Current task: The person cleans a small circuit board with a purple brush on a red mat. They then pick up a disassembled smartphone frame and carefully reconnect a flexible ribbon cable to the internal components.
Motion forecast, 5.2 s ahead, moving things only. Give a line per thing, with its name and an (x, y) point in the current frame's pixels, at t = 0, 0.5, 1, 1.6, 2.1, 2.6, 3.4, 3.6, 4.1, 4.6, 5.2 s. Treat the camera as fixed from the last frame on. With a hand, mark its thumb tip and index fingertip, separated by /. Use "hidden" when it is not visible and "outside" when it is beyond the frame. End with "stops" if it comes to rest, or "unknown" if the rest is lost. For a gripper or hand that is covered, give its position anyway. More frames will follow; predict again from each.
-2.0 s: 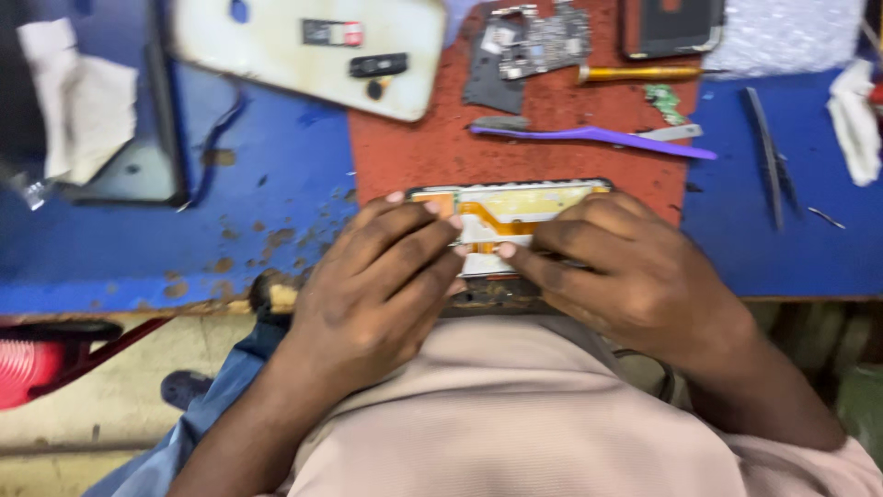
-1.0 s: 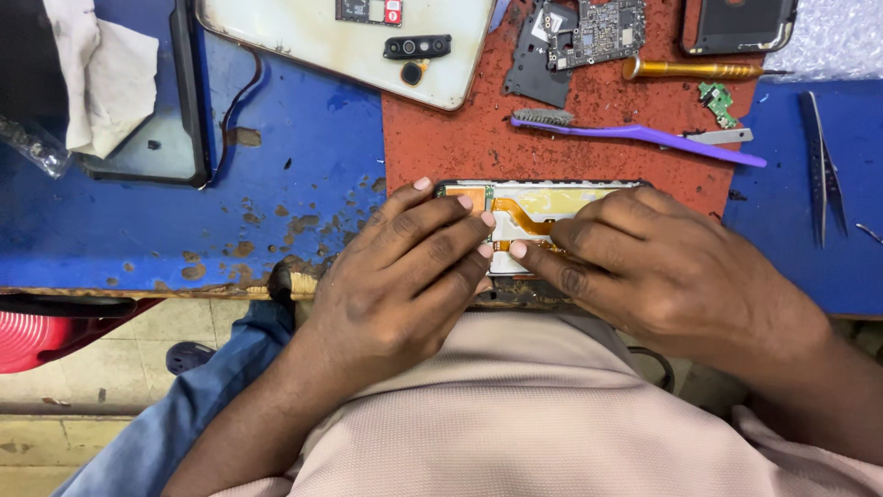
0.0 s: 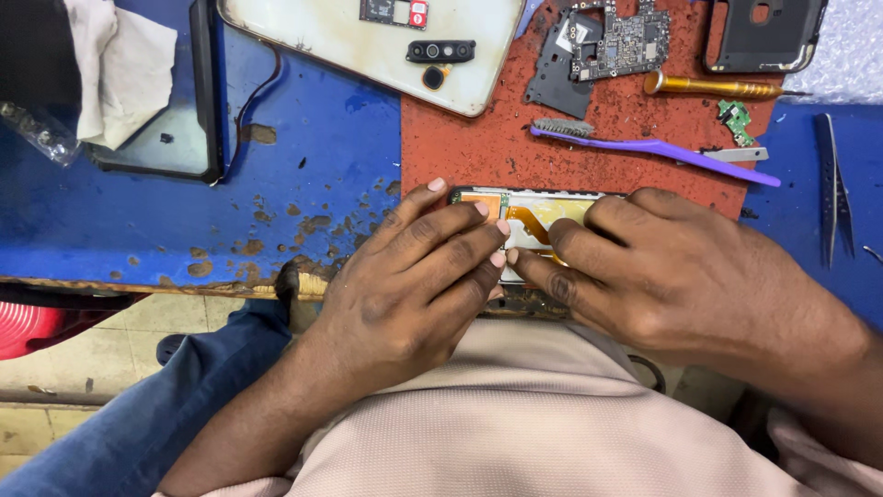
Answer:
orange flexible ribbon cable: (555, 257) (557, 254) (567, 257) (566, 257) (564, 257) (564, 258) (571, 259) (574, 260) (577, 259) (582, 258) (571, 270)
left hand: (482, 291)/(494, 263) (484, 296)/(486, 271) (489, 293)/(491, 267) (492, 289)/(505, 254) (497, 292)/(510, 255) (504, 297)/(522, 259) (543, 309)/(592, 264) (549, 308)/(607, 264) (539, 302)/(601, 269) (537, 292)/(573, 258) (510, 289)/(532, 263)
right hand: (586, 302)/(530, 258) (588, 294)/(534, 255) (586, 292)/(528, 251) (571, 300)/(536, 265) (577, 303)/(549, 268) (665, 266)/(653, 251) (676, 260)/(672, 238) (669, 263)/(664, 239) (620, 275)/(640, 253) (620, 275)/(642, 253) (620, 296)/(651, 283)

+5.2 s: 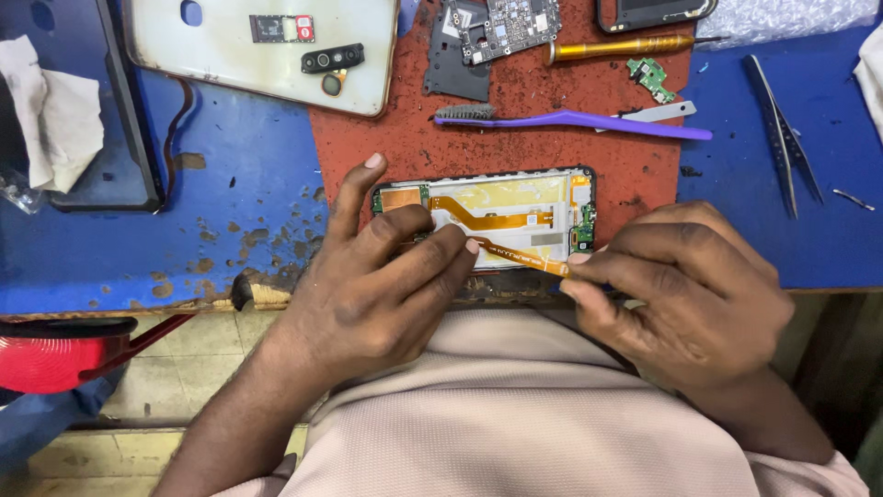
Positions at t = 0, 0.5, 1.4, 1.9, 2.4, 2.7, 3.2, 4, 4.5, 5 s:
orange flexible ribbon cable: (508, 253) (515, 246) (494, 245) (473, 245) stops
left hand: (456, 278)/(472, 250) (467, 284)/(495, 242) (418, 271)/(429, 255) (422, 271)/(426, 258) (422, 270)/(426, 257) (422, 270)/(425, 259) (421, 272)/(419, 264) (423, 278)/(421, 268) (417, 281)/(419, 267) (419, 284)/(413, 278)
right hand: (560, 273)/(584, 256) (570, 253)/(592, 237) (524, 277)/(535, 232) (483, 280)/(477, 249) (487, 277)/(475, 247) (490, 285)/(470, 243) (491, 288)/(468, 240) (491, 276)/(461, 253) (479, 275)/(451, 249) (494, 283)/(446, 249)

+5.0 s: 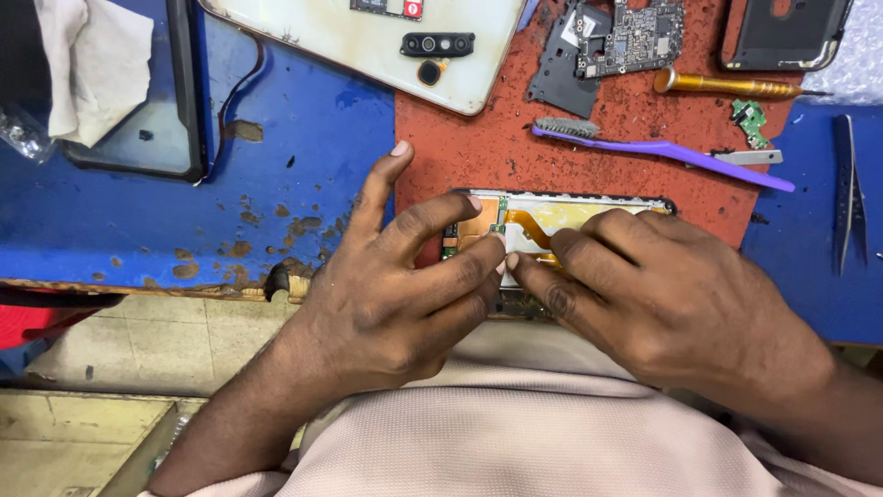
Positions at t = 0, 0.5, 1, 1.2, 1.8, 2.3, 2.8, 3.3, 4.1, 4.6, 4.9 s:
left hand: (486, 298)/(477, 289) (479, 301)/(480, 289) (484, 291)/(479, 285) (483, 291)/(494, 275) (489, 290)/(491, 276) (489, 291)/(488, 281) (484, 296)/(486, 286) (482, 297)/(482, 289) (486, 289)/(480, 283) (492, 292)/(505, 268) (498, 299)/(531, 260)
right hand: (567, 307)/(521, 264) (568, 318)/(525, 271) (587, 304)/(578, 244) (580, 301)/(575, 260) (559, 300)/(554, 266) (546, 304)/(534, 262) (545, 305)/(534, 262) (552, 297)/(529, 266) (551, 299)/(531, 268) (640, 266)/(624, 239) (589, 295)/(586, 268)

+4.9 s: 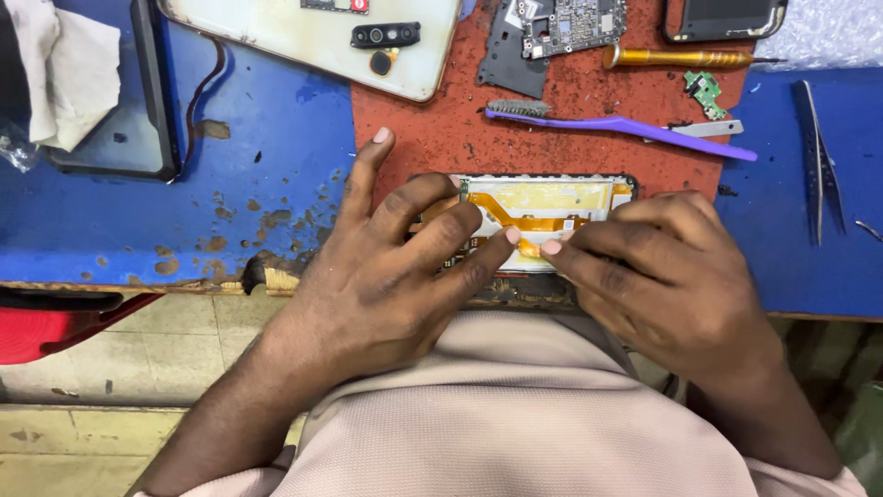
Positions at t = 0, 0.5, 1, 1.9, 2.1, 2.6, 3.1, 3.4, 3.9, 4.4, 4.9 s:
left hand: (476, 282)/(504, 241) (475, 288)/(503, 242) (485, 297)/(508, 261) (530, 288)/(564, 249) (558, 277)/(591, 242) (564, 281)/(582, 252) (559, 279)/(574, 253) (559, 280)/(573, 254) (558, 283)/(568, 258) (551, 283)/(558, 258) (506, 292)/(523, 271)
right hand: (566, 275)/(558, 246) (562, 284)/(551, 252) (618, 267)/(594, 237) (596, 264)/(613, 244) (596, 270)/(615, 252) (622, 250)/(645, 236) (617, 266)/(616, 240) (594, 286)/(600, 247) (597, 288)/(601, 246) (613, 269)/(618, 244) (609, 277)/(615, 247)

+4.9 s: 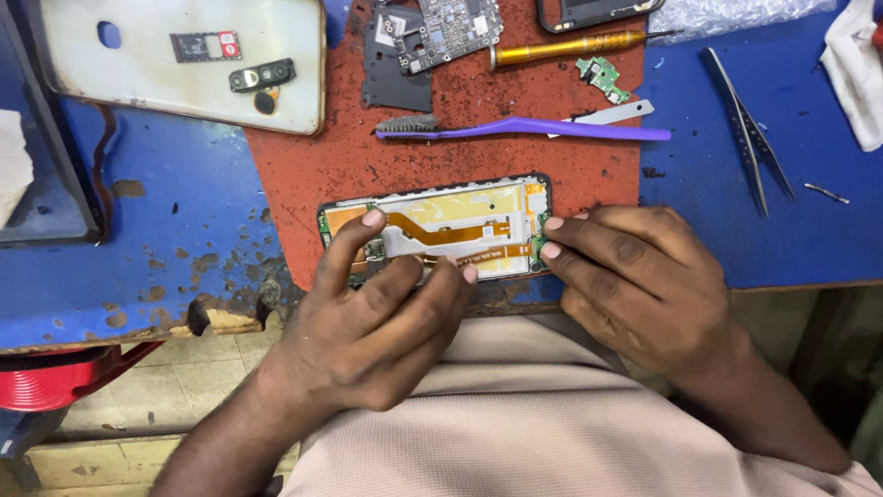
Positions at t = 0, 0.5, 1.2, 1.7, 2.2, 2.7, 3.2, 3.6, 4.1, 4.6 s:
left hand: (451, 305)/(464, 283) (466, 303)/(486, 266) (477, 305)/(499, 269) (474, 311)/(494, 271) (460, 309)/(474, 273) (450, 306)/(471, 264) (454, 306)/(472, 267) (465, 305)/(486, 264) (477, 304)/(498, 257) (482, 305)/(502, 258)

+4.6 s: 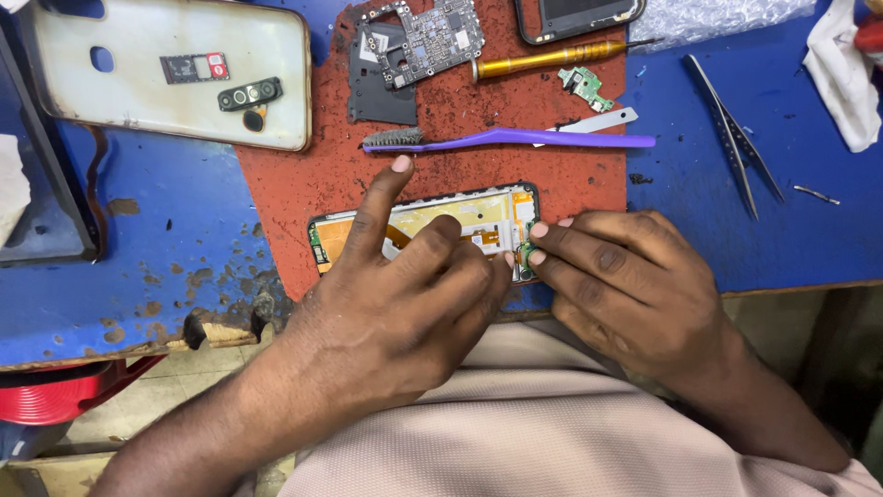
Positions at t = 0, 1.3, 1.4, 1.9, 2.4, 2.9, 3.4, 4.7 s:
right hand: (548, 282)/(543, 253) (546, 286)/(530, 252) (545, 287)/(529, 254) (554, 289)/(530, 258) (551, 284)/(535, 256) (537, 288)/(536, 256) (537, 288)/(538, 258) (522, 296)/(520, 254)

